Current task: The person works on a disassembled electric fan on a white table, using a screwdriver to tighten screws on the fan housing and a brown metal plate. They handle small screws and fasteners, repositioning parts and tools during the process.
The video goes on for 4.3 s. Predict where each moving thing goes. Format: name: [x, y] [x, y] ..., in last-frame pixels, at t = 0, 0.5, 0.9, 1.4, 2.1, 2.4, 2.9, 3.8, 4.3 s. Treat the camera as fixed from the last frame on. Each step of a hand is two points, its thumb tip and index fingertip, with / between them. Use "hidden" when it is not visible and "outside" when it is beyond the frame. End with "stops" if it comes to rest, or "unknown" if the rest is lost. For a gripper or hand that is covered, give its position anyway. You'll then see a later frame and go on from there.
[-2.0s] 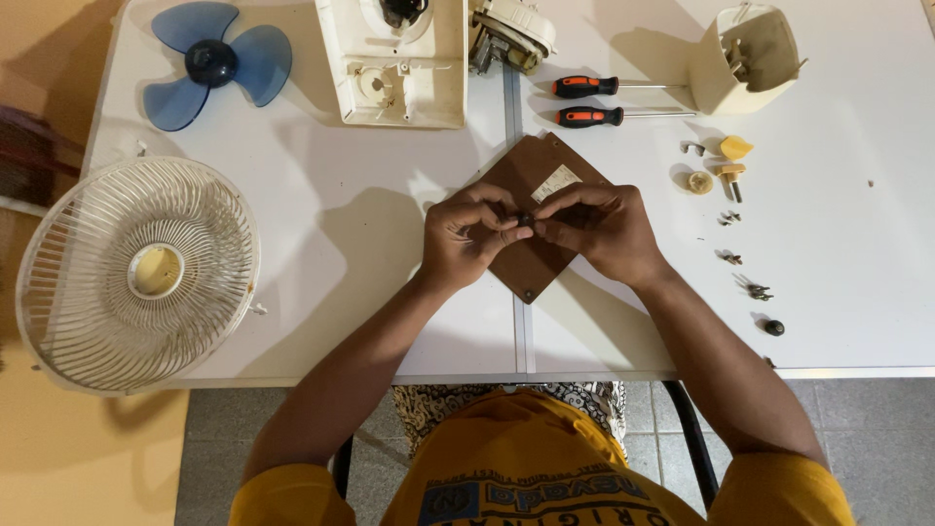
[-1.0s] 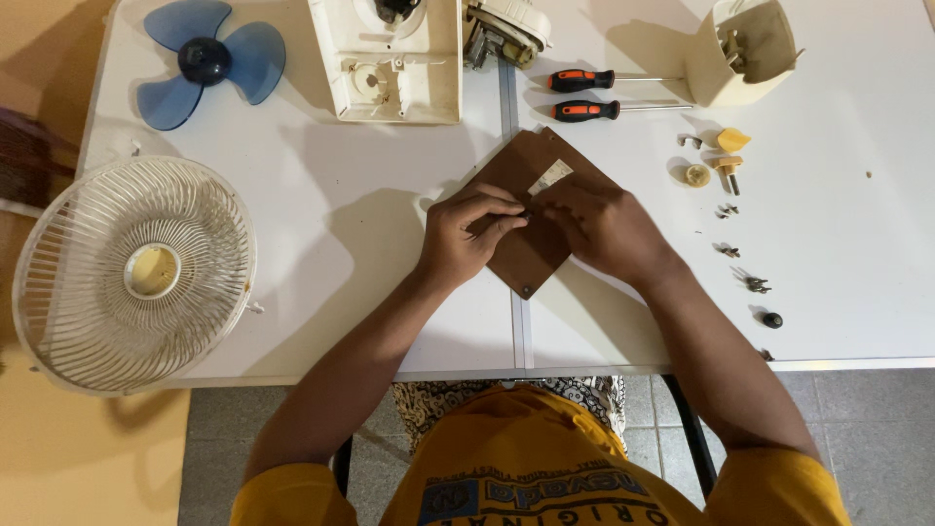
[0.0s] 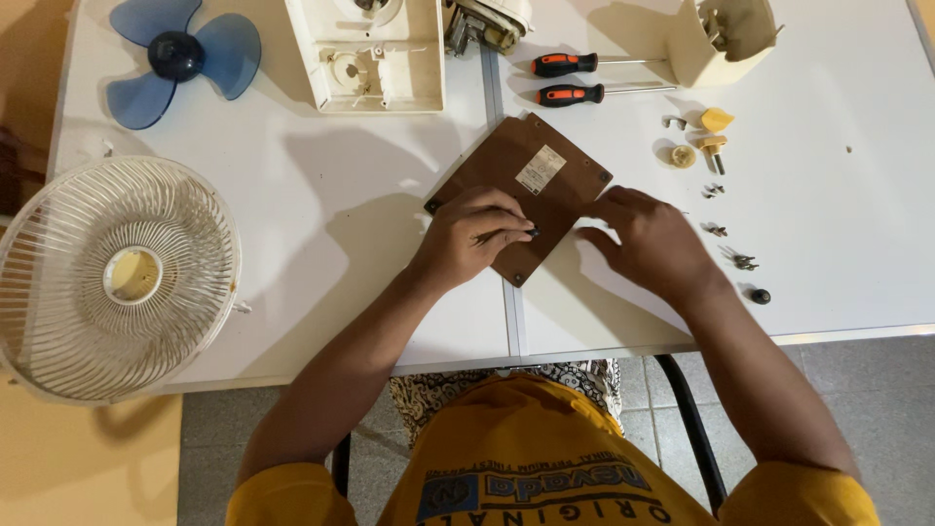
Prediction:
brown metal plate: [520, 196] [523, 201] [525, 198] [529, 195] [511, 194] [511, 195] [512, 196] [493, 159] [475, 149]
black rubber foot: [532, 232] [532, 234] hidden hidden [538, 243] [525, 257] [525, 257] [494, 215] hidden
left hand: [528, 237]/[526, 227] [526, 235]/[521, 223] [481, 281]/[503, 231] [503, 259]/[505, 231] [505, 249]/[517, 235] [509, 251]/[509, 245] [510, 254]/[515, 237] [505, 232]/[483, 213] [481, 218]/[465, 210]
right hand: [585, 237]/[582, 217] [539, 246]/[544, 223] [563, 218]/[565, 202] [591, 182]/[589, 169] [548, 252]/[547, 224] [537, 260]/[533, 239] [547, 276]/[537, 250] [510, 208]/[516, 192] [564, 209]/[555, 196]

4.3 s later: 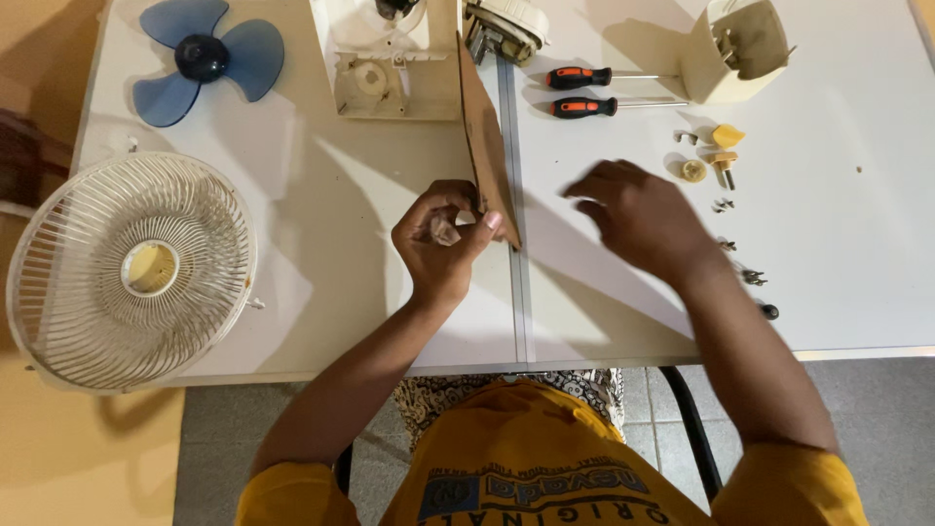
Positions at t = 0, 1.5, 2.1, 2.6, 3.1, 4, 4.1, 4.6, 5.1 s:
brown metal plate: [488, 146] [495, 135] stops
right hand: [574, 209]/[564, 196] [519, 206]/[515, 190] [513, 205]/[513, 194] [513, 203]/[513, 193] [511, 202]/[512, 188] [518, 182]/[519, 190] [522, 193]/[520, 187] [522, 197]/[523, 192] [520, 206]/[518, 195]

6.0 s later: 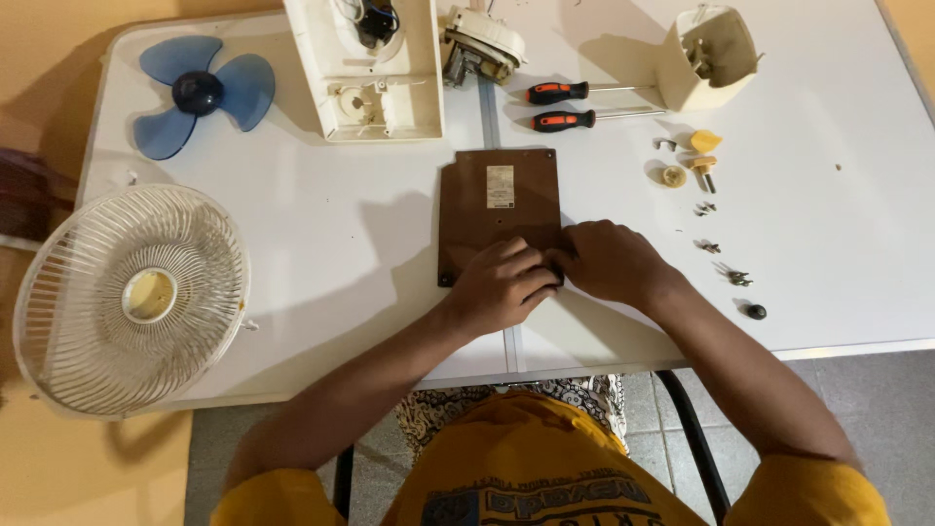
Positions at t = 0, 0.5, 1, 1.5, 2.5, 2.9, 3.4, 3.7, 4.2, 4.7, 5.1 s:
brown metal plate: [500, 216] [512, 227] [512, 227] [508, 217] [511, 216] [506, 212] [497, 197] stops
black rubber foot: [536, 265] [563, 283] [563, 283] [567, 275] [572, 276] [565, 271] [555, 253] stops
black and orange screwdriver: [581, 120] [579, 127] [575, 112] [628, 223] [615, 228] [610, 221] [592, 200] [578, 192] [574, 196] stops
left hand: [555, 294]/[550, 282] [550, 156]/[553, 126] [549, 143]/[534, 107] [559, 286]/[562, 269] [568, 286]/[563, 273] [560, 280]/[555, 270] [549, 260]/[547, 247] stops
right hand: [553, 256]/[576, 259] [585, 142]/[578, 116] [578, 123]/[566, 99] [635, 230]/[642, 186] [634, 225]/[628, 192] [609, 208]/[617, 176] [573, 194]/[608, 161] [592, 177]/[581, 141] [574, 185]/[589, 153] [581, 181]/[585, 162] [573, 186]/[592, 152]

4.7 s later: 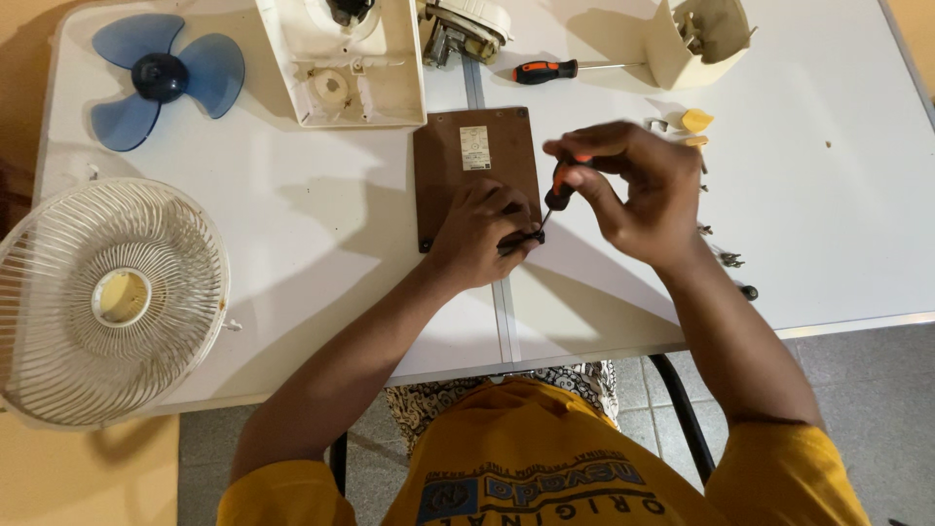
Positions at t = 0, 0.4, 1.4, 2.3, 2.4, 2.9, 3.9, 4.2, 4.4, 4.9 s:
right hand: [567, 169]/[572, 148] [559, 174]/[579, 137] [551, 175]/[571, 142] [556, 174]/[564, 150] [569, 165]/[555, 148] [574, 174]/[572, 152] [551, 178]/[587, 164] [577, 168]/[589, 149] [562, 180]/[562, 127] [545, 197]/[560, 160]

